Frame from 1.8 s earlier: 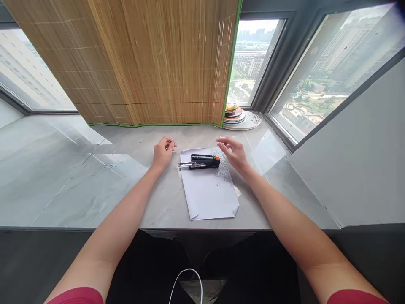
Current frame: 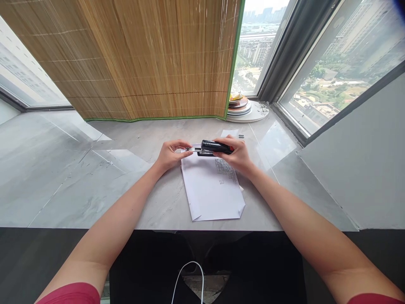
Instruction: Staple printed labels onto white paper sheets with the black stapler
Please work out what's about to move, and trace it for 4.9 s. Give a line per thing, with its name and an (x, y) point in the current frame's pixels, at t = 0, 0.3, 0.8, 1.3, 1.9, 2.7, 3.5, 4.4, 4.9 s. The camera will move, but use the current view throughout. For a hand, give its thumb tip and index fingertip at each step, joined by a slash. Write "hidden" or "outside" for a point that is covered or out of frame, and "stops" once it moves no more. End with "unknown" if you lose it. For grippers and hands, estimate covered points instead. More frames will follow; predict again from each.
black stapler: (215, 149) (220, 148) (220, 150) (220, 152) (211, 156) (213, 154) (228, 144) (220, 162) (210, 162)
white paper sheets: (213, 186) (213, 186) (213, 186) (213, 186) (213, 186) (213, 186) (189, 168) (191, 167) (194, 170)
left hand: (194, 153)/(192, 147) (194, 155)/(194, 153) (195, 158)/(197, 156) (195, 159)/(197, 162) (198, 158)/(198, 162) (197, 156)/(194, 144) (166, 141)/(168, 140) (173, 142)/(170, 135) (211, 178)/(214, 163)
right hand: (213, 152)/(212, 143) (218, 152)/(217, 141) (218, 154)/(216, 143) (219, 156)/(216, 146) (211, 160)/(209, 149) (212, 159)/(211, 147) (226, 147)/(228, 138) (221, 167)/(216, 160) (207, 152)/(217, 165)

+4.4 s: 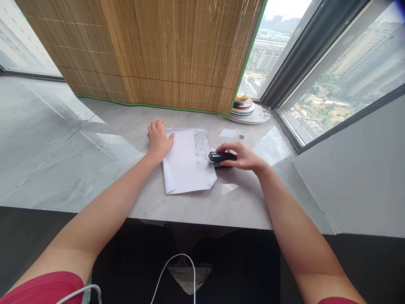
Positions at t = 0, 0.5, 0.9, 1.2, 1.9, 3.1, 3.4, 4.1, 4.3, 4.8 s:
black stapler: (221, 158) (208, 155) (197, 155) (191, 156) (184, 159) (221, 146) (221, 146) (204, 153) (185, 164) (166, 145)
left hand: (174, 132)/(171, 125) (209, 174)/(213, 159) (209, 174)/(213, 151) (210, 174)/(213, 152) (210, 175)/(213, 155) (206, 163)/(210, 152) (205, 162)/(209, 153) (199, 142)/(199, 144) (185, 129)/(183, 142) (158, 112)/(159, 136)
right hand: (221, 163)/(217, 156) (210, 147)/(217, 161) (210, 150)/(219, 163) (211, 151)/(218, 164) (208, 152)/(215, 166) (226, 137)/(230, 154) (225, 138)/(230, 153) (223, 140)/(225, 146) (223, 157)/(227, 152) (194, 147)/(196, 147)

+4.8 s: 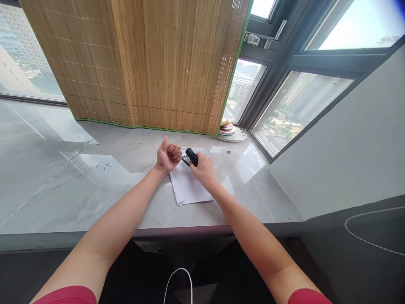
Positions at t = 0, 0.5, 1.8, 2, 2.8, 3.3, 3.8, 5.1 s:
black stapler: (191, 157) (226, 170) (135, 182) (135, 182) (135, 182) (135, 182) (216, 185) (214, 203)
white paper sheets: (190, 179) (224, 183) (166, 183) (152, 184) (196, 187) (199, 187) stops
left hand: (167, 134)/(166, 153) (171, 135)/(169, 154) (122, 145)/(111, 158) (114, 152)/(104, 167) (120, 154)/(108, 167) (129, 155)/(120, 168) (136, 155)/(130, 167) (184, 192)/(182, 172)
right hand: (194, 161)/(197, 162) (222, 173)/(224, 173) (163, 152)/(170, 145) (150, 153)/(157, 144) (189, 157)/(196, 148) (191, 157)/(196, 149) (192, 179)/(199, 177) (213, 177)/(208, 179)

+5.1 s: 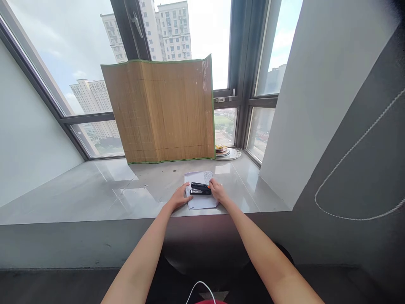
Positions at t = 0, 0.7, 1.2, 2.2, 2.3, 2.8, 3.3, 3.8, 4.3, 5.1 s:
left hand: (192, 196)/(190, 184) (192, 197)/(191, 185) (189, 192)/(185, 182) (189, 188)/(186, 187) (188, 187)/(185, 187) (187, 186)/(186, 193) (191, 191)/(185, 198) (193, 193)/(186, 199) (192, 193)/(183, 197) (178, 173)/(177, 170)
right hand: (210, 183)/(208, 186) (211, 184)/(217, 191) (203, 192)/(203, 185) (203, 192)/(196, 191) (203, 191)/(198, 189) (202, 188)/(205, 187) (188, 191)/(184, 189) (221, 182)/(219, 183) (225, 182)/(223, 181) (222, 185)/(220, 187)

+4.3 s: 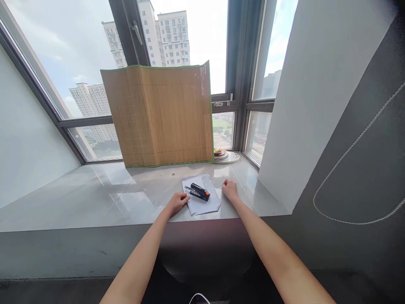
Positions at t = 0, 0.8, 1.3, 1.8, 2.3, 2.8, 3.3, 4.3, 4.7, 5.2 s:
black stapler: (199, 192) (199, 192) (199, 192) (199, 189) (199, 193) (199, 193) (204, 190) (200, 194) (210, 186) (226, 190)
left hand: (191, 197)/(182, 202) (177, 177)/(176, 174) (178, 191)/(182, 188) (185, 191)/(188, 190) (187, 193)/(189, 193) (187, 193)/(190, 193) (188, 194)/(191, 194) (189, 196)/(189, 189) (193, 198)/(195, 193) (193, 200)/(196, 195)
right hand: (224, 186)/(223, 185) (221, 189)/(219, 191) (220, 189)/(218, 190) (201, 197)/(201, 190) (202, 197)/(201, 191) (202, 197)/(200, 191) (207, 191)/(204, 186) (202, 196)/(200, 192) (215, 190)/(214, 185) (228, 191)/(226, 187)

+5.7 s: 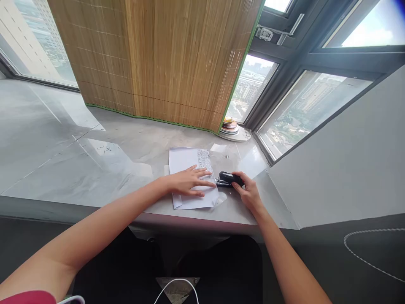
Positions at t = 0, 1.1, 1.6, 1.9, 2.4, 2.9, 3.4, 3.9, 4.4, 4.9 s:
black stapler: (230, 180) (220, 180) (218, 181) (218, 181) (219, 180) (225, 175) (231, 174) (233, 173) (189, 166) (227, 179)
white paper sheets: (193, 177) (193, 177) (193, 177) (193, 177) (193, 177) (193, 177) (193, 177) (193, 177) (196, 182) (234, 194)
left hand: (203, 196)/(214, 188) (207, 203)/(219, 192) (208, 204)/(220, 192) (208, 203)/(219, 192) (207, 203)/(219, 192) (206, 196)/(217, 186) (192, 164)/(196, 164) (141, 159)/(141, 152) stops
right hand: (232, 182)/(230, 176) (227, 186)/(217, 174) (226, 186)/(215, 175) (226, 186)/(213, 175) (227, 184)/(215, 173) (235, 180)/(227, 168) (233, 178)/(236, 172) (232, 177)/(234, 176) (193, 175)/(191, 170) (228, 187)/(229, 181)

